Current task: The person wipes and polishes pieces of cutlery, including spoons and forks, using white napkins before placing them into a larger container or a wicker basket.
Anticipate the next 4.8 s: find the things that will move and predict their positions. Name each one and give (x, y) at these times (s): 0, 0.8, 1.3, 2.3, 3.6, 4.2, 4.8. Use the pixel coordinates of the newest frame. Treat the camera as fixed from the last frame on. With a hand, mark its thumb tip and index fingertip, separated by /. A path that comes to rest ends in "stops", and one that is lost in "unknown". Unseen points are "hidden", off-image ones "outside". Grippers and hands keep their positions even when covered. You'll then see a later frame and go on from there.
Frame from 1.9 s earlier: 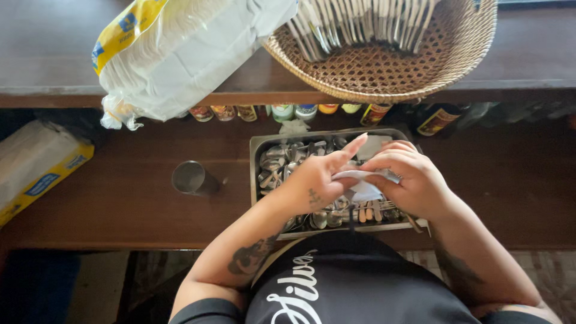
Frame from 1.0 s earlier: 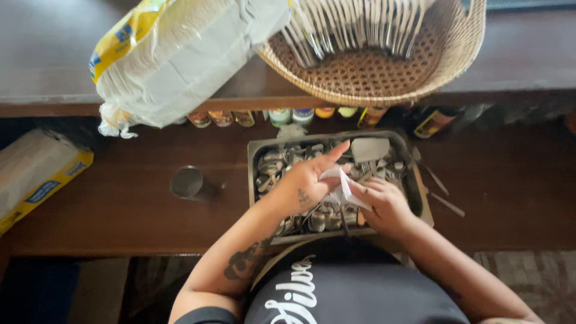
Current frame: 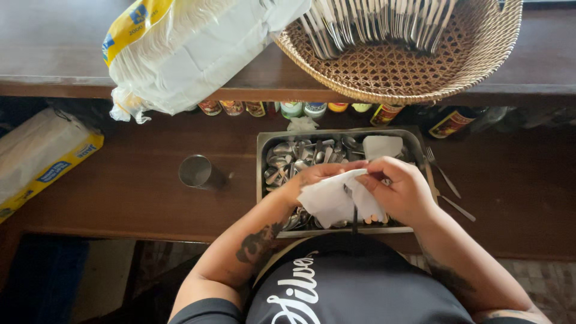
metal spoon: (354, 207) (353, 214) (349, 221) (347, 186) stops
white paper napkin: (340, 198) (350, 195) (339, 195) (318, 166) (309, 165) (312, 156) (318, 158)
left hand: (346, 173)/(366, 170) (344, 199)/(356, 178) (340, 184)/(348, 183) (318, 157)/(325, 151) (327, 176)/(328, 169) (328, 173)/(333, 168) (336, 177)/(341, 177)
right hand: (359, 179)/(365, 174) (358, 186)/(356, 180) (350, 196)/(353, 190) (349, 192)/(349, 207) (350, 197)/(353, 196) (356, 193)/(357, 207) (357, 199)/(363, 215)

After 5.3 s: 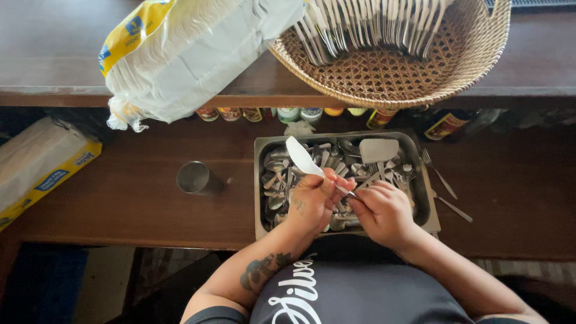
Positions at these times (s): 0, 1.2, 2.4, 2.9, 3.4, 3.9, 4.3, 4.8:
metal spoon: (340, 187) (368, 107) (317, 53) stops
white paper napkin: (306, 160) (342, 77) hidden hidden hidden hidden hidden hidden
left hand: (331, 181)/(333, 182) (327, 194)/(321, 170) (293, 212)/(290, 199) stops
right hand: (353, 206)/(358, 207) (382, 132)/(388, 132) (357, 73)/(353, 68) (381, 154)/(372, 142) (378, 153)/(375, 148) (377, 153)/(375, 148) (377, 153)/(375, 148) (380, 149)/(379, 144)

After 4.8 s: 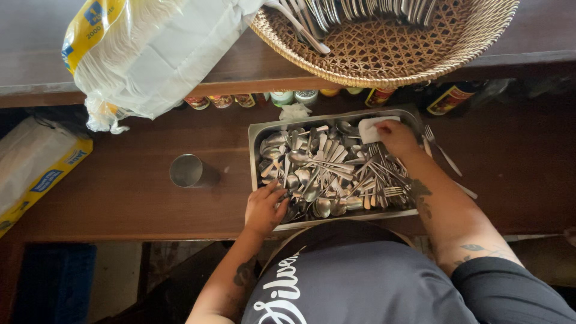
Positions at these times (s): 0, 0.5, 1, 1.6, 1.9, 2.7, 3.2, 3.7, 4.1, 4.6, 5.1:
white paper napkin: (376, 129) (336, 164) (324, 181) (318, 206) (308, 231) (310, 202) (308, 206) (313, 202) (316, 200) (323, 209) (314, 209)
white paper napkin: hidden hidden hidden hidden hidden hidden hidden hidden hidden (324, 185) (308, 150)
left hand: (286, 201)/(284, 190) (295, 175)/(291, 158) (320, 182)/(314, 156) (319, 186)/(319, 164) (309, 185)/(330, 171) (325, 199)/(325, 171) (321, 190)/(316, 159) (321, 194)/(314, 158) (322, 195)/(317, 158) (327, 190)/(335, 171) (305, 170)/(311, 153)
right hand: (379, 131)/(378, 126) (357, 171)/(351, 161) (352, 180)/(345, 162) (345, 183)/(343, 166) (340, 196)/(341, 183) (341, 186)/(340, 170) (344, 189)/(342, 173) (347, 186)/(345, 172) (346, 185)/(344, 172) (343, 187)/(339, 174) (342, 191)/(337, 178)

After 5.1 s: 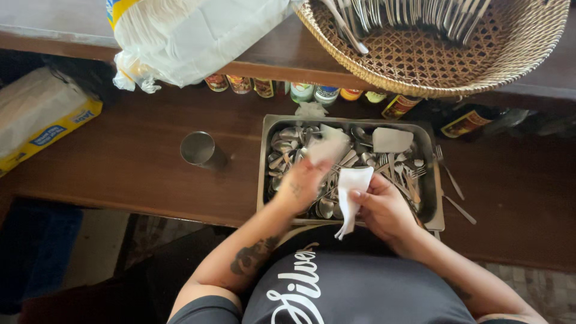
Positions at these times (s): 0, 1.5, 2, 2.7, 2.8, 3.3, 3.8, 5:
white paper napkin: (352, 193) (367, 176) (346, 188) (251, 144) (254, 144) (272, 153) (278, 149) (301, 155)
white paper napkin: (328, 147) (294, 141) (334, 153) hidden hidden hidden hidden hidden
metal spoon: hidden hidden hidden hidden hidden hidden (402, 151) (411, 166)
left hand: (321, 165)/(329, 150) (299, 150)/(297, 127) (332, 177)/(333, 143) (255, 151)/(241, 123) (259, 152)/(248, 125) (264, 154)/(265, 134) (275, 155)/(277, 139) (297, 157)/(302, 144)
right hand: (356, 190)/(351, 177) (375, 177)/(370, 164) (351, 182)/(347, 170) (348, 168)/(350, 163) (338, 169)/(340, 166) (362, 161)/(363, 154) (389, 183)/(398, 177) (417, 197)/(415, 171)

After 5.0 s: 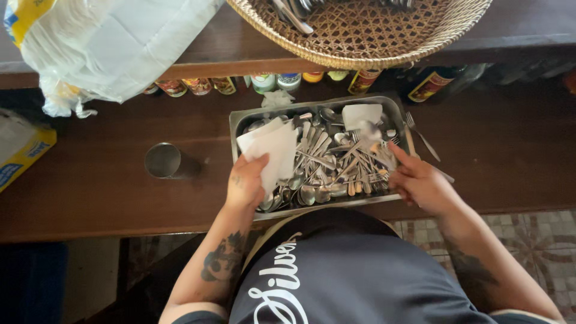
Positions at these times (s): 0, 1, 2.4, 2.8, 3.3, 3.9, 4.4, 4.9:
white paper napkin: (270, 153) (289, 155) (304, 171) (322, 188) (309, 189) (326, 188) (325, 180) (315, 182)
metal spoon: (384, 146) (318, 174) (314, 198) (324, 216) (327, 198) (332, 211) (331, 206) (327, 206)
left hand: (265, 155)/(269, 141) (285, 146)/(296, 134) (302, 162)/(312, 112) (322, 183)/(328, 134) (315, 171)/(333, 158) (328, 171)/(334, 163) (315, 206)/(328, 192) (315, 170)/(322, 169)
right hand: (394, 176)/(388, 150) (332, 192)/(319, 182) (330, 181)/(310, 160) (326, 180)/(330, 164) (328, 166)/(334, 157) (330, 162)/(333, 154) (333, 171)/(333, 159) (322, 179)/(329, 179)

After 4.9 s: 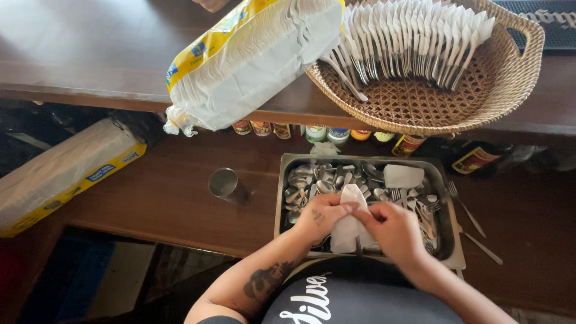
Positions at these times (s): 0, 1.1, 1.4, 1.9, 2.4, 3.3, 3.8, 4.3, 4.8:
white paper napkin: (350, 219) (335, 183) (328, 178) (330, 183) (326, 176) (318, 170) stops
metal spoon: (358, 243) (357, 202) (356, 198) (353, 197) (351, 204) (348, 195) stops
left hand: (351, 208)/(358, 208) (338, 180)/(343, 168) (330, 170)/(333, 156) (327, 176)/(332, 156) (333, 187)/(339, 179) (335, 184)/(339, 181) (337, 185)/(341, 184) (339, 189)/(342, 187) (342, 192)/(344, 192)
right hand: (357, 217)/(363, 218) (355, 213)/(355, 194) (355, 210)/(356, 209) (361, 201)/(360, 215) (360, 216)/(359, 222) (360, 208)/(366, 217) (363, 206)/(364, 223) (357, 212)/(359, 216) (363, 209)/(366, 223)

